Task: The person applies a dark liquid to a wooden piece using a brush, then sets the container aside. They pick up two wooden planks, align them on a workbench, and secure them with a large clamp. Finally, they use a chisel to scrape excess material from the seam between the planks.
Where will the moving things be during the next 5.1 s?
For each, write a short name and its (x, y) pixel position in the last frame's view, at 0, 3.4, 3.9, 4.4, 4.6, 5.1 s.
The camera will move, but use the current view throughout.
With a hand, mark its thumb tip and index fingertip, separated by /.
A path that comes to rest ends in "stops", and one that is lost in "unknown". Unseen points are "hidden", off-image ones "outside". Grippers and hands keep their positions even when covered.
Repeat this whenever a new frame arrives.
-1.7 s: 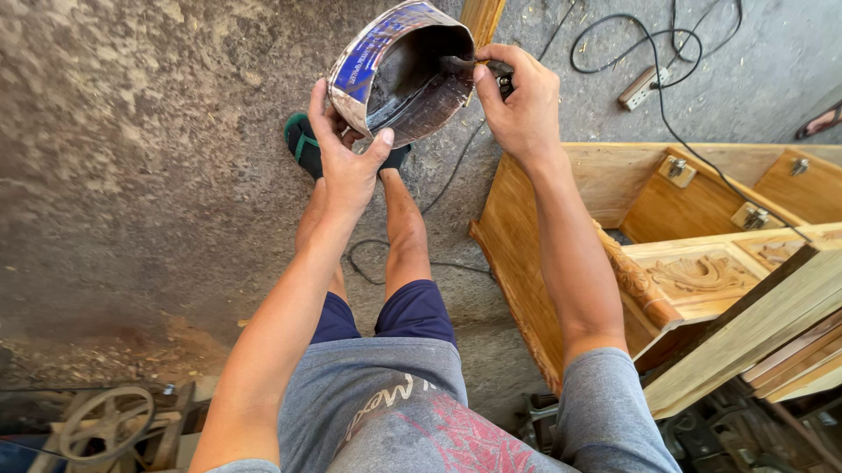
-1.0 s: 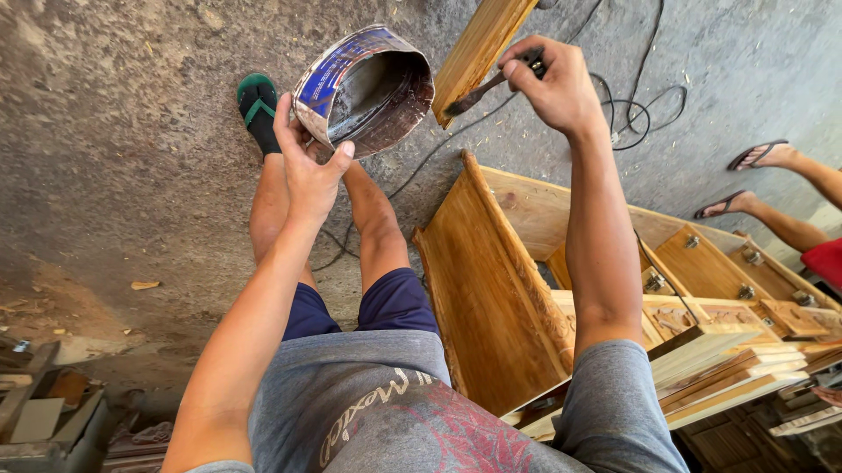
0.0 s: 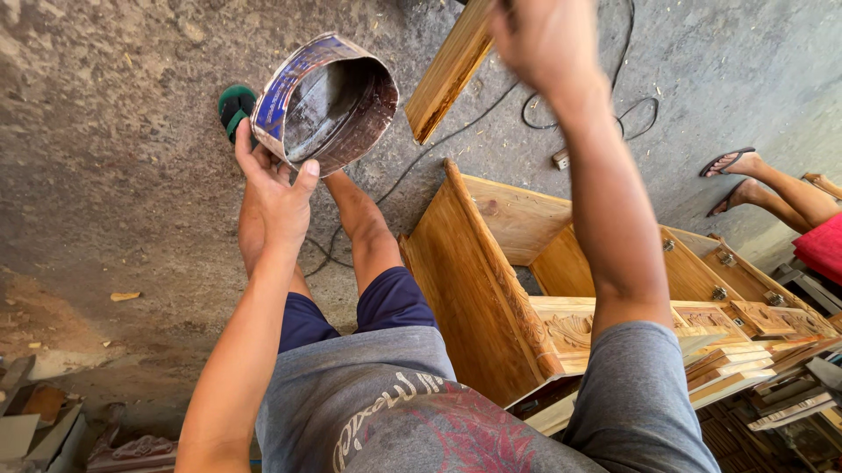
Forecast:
cut-down container with blue label: (325, 105) (297, 75) (317, 81) (320, 80) (316, 83) (311, 85)
small dark brush: hidden hidden (449, 130) (460, 84) (441, 89) (462, 65)
left hand: (314, 165)/(241, 124) (294, 144)/(200, 105) (308, 150)/(218, 104) (308, 147)/(219, 100) (304, 145)/(215, 99) (294, 146)/(209, 100)

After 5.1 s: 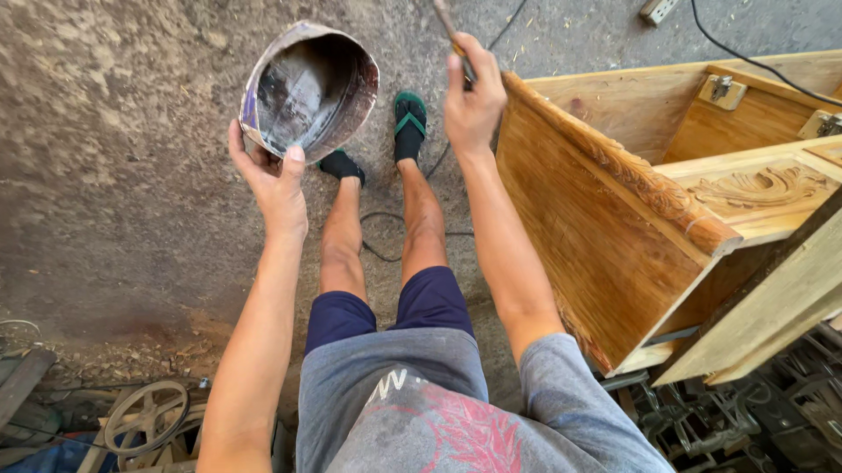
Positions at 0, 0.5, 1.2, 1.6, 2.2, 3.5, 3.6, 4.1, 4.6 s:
cut-down container with blue label: (309, 92) (320, 100) (262, 95) (240, 128) (224, 131) (111, 114) (107, 108) (96, 93) (92, 100)
small dark brush: (450, 33) (391, 100) (312, 38) (281, 67) (265, 68) (155, 38) (152, 32) (146, 16) (140, 25)
small lighter with black top: hidden (433, 116) (479, 98) (469, 67) (454, 48) outside outside outside outside
left hand: (297, 152)/(233, 124) (302, 151)/(248, 125) (274, 158)/(204, 131) (255, 185)/(194, 159) (241, 194)/(171, 160) (140, 194)/(64, 163) (136, 191)/(57, 155) (126, 175)/(39, 137) (122, 187)/(36, 152)
right hand: (457, 68)/(463, 49) (399, 102)/(404, 85) (488, 61)/(475, 58) (478, 43)/(464, 44) (463, 23)/(448, 38) outside outside outside outside

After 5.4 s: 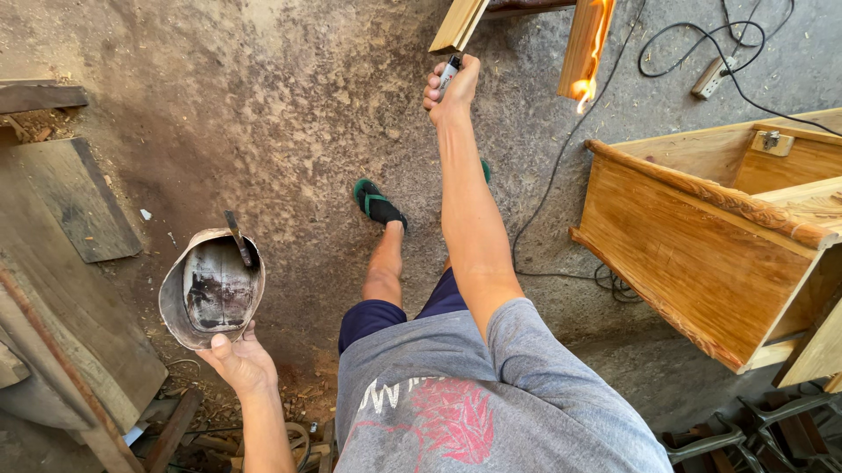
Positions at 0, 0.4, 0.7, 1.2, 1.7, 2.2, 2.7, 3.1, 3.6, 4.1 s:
cut-down container with blue label: (212, 289) (211, 290) (215, 289) (217, 289) (215, 295) (195, 326) (154, 344) outside outside outside
small dark brush: (238, 239) (236, 241) (241, 240) (242, 239) (239, 245) (212, 269) (155, 283) (71, 424) outside outside
small lighter with black top: (447, 76) (446, 70) (446, 75) (446, 75) (440, 94) hidden hidden hidden hidden hidden
left hand: (219, 342)/(184, 315) (219, 344)/(185, 318) (223, 342)/(189, 316) (227, 343)/(192, 317) (226, 351)/(192, 325) (214, 384)/(180, 353) (179, 395)/(161, 379) outside outside outside
right hand: (461, 60)/(442, 70) (461, 53)/(442, 66) (456, 58)/(441, 69) (457, 51)/(442, 65) (477, 71)/(434, 94) (447, 216)/(430, 243) (451, 227)/(441, 249) (445, 314)/(444, 337) (336, 413)/(341, 429) (271, 457)/(295, 460)

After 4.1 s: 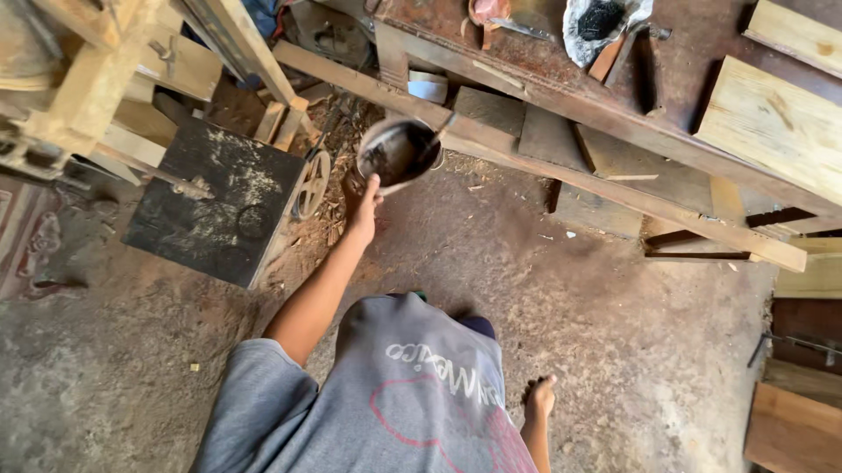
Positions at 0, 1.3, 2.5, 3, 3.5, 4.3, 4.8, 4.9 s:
cut-down container with blue label: (399, 154) (410, 47) hidden hidden hidden hidden hidden hidden
small dark brush: (434, 138) (442, 15) hidden hidden hidden hidden hidden hidden
wide wooden plank: (783, 129) (783, 129) (783, 129) (783, 129) (783, 129) (674, 230) (661, 261) (659, 260)
narrow wooden plank with pink edge: (803, 33) (803, 33) (803, 33) (803, 33) (803, 33) (803, 33) (805, 154) (825, 158)
left hand: (374, 177)/(356, 169) (394, 68)/(392, 80) (584, 326)/(589, 311) (622, 316)/(618, 315) (646, 333)/(638, 335) (678, 324)/(670, 318) (638, 367)/(636, 366) (635, 361)/(631, 366)
right hand: (561, 369)/(533, 376) (426, 119)/(427, 119) (650, 443)/(645, 431) outside/(675, 472) outside (826, 179)/(840, 167) (761, 173)/(769, 163) (774, 176)/(780, 170)

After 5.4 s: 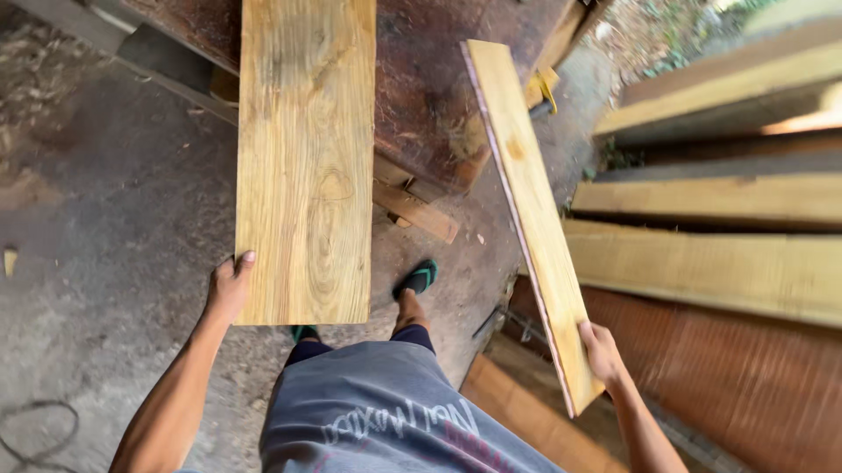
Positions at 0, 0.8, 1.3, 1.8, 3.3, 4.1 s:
wide wooden plank: (305, 151) (393, 85) (426, 82) (481, 117) stops
narrow wooden plank with pink edge: (533, 226) (564, 239) (590, 239) (560, 326) (516, 178) (524, 180)
left hand: (253, 254)/(255, 258) (310, 51)/(298, 60) outside (452, 61)/(455, 55) (427, 207)/(434, 200) (424, 198)/(425, 214)
right hand: (583, 317)/(564, 324) (538, 343)/(508, 340) (523, 344)/(486, 323) (443, 374)/(445, 390) (537, 244)/(542, 245) (570, 256)/(563, 261)

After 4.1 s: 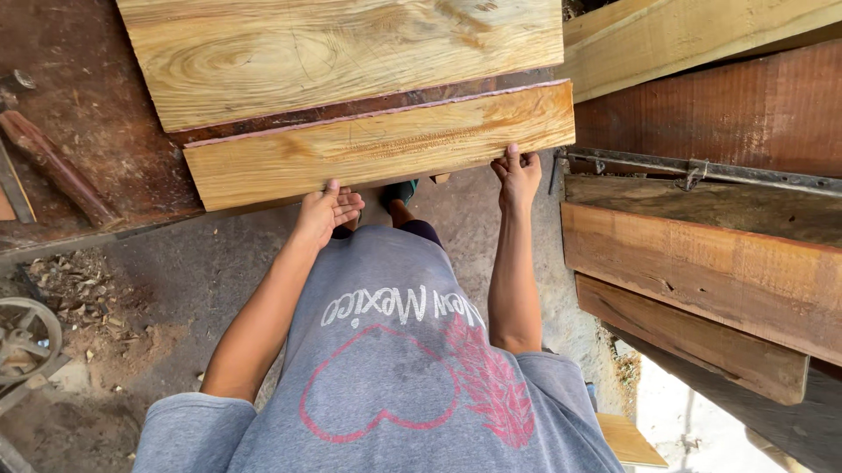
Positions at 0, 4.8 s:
narrow wooden plank with pink edge: (382, 146) (505, 114)
right hand: (518, 140)/(516, 145) (441, 177)/(453, 159)

